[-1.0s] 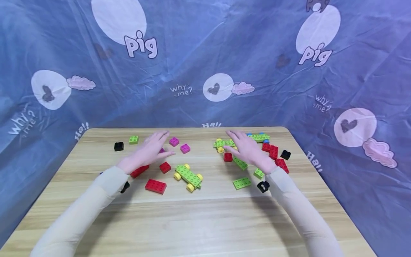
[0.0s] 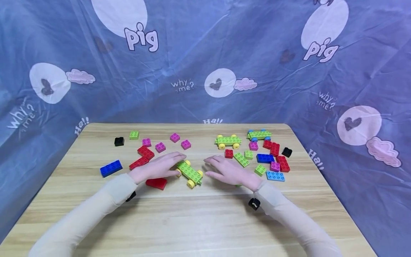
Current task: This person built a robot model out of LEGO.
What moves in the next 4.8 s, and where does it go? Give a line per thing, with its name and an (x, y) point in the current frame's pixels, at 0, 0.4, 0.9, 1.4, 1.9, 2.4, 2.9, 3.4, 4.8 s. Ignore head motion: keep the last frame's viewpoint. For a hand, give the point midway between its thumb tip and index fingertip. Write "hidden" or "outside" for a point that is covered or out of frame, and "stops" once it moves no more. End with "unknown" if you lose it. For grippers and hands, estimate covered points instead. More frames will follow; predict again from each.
green toy car base with yellow wheels: (189, 173) (190, 172) (192, 173) (195, 174) (194, 172) (196, 172) (198, 170) stops
left hand: (186, 166) (187, 169) (191, 169) (195, 167) (190, 164) (190, 164) (193, 164) (194, 164) (167, 145)
right hand: (208, 168) (202, 175) (205, 177) (206, 179) stops

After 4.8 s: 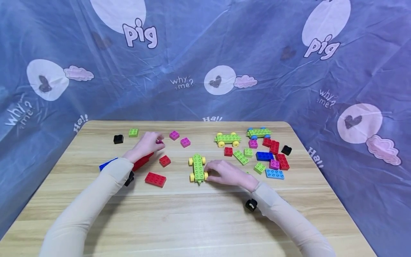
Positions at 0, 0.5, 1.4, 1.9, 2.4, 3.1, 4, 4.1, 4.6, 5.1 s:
small pink square brick: (159, 143) (160, 144) (161, 145) (161, 144) (163, 146) (170, 149) (186, 154) (187, 155) (194, 158) (196, 160)
left hand: (167, 142) (164, 145) (164, 145) (164, 146) (167, 146) (175, 149) (191, 156) (192, 156) (198, 160) (200, 162)
right hand: (208, 178) (209, 172) (209, 161) stops

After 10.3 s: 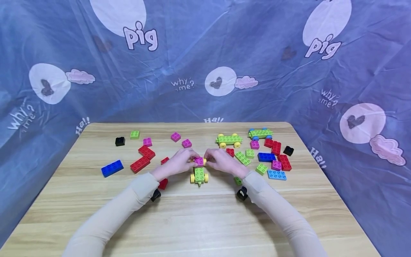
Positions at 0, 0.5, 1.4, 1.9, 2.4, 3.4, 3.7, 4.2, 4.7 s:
flat lime green 2x4 plate: (239, 181) (239, 181) (239, 181) (239, 181) (239, 181) (239, 181) (243, 177) (236, 173) (232, 169)

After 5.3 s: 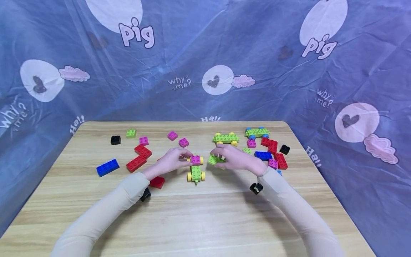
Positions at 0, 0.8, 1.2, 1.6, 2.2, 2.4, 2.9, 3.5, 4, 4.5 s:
flat lime green 2x4 plate: (216, 159) (204, 156) (199, 155) (198, 157) (197, 160) (197, 161) stops
right hand: (216, 161) (204, 157) (200, 157) (198, 157) (197, 161) stops

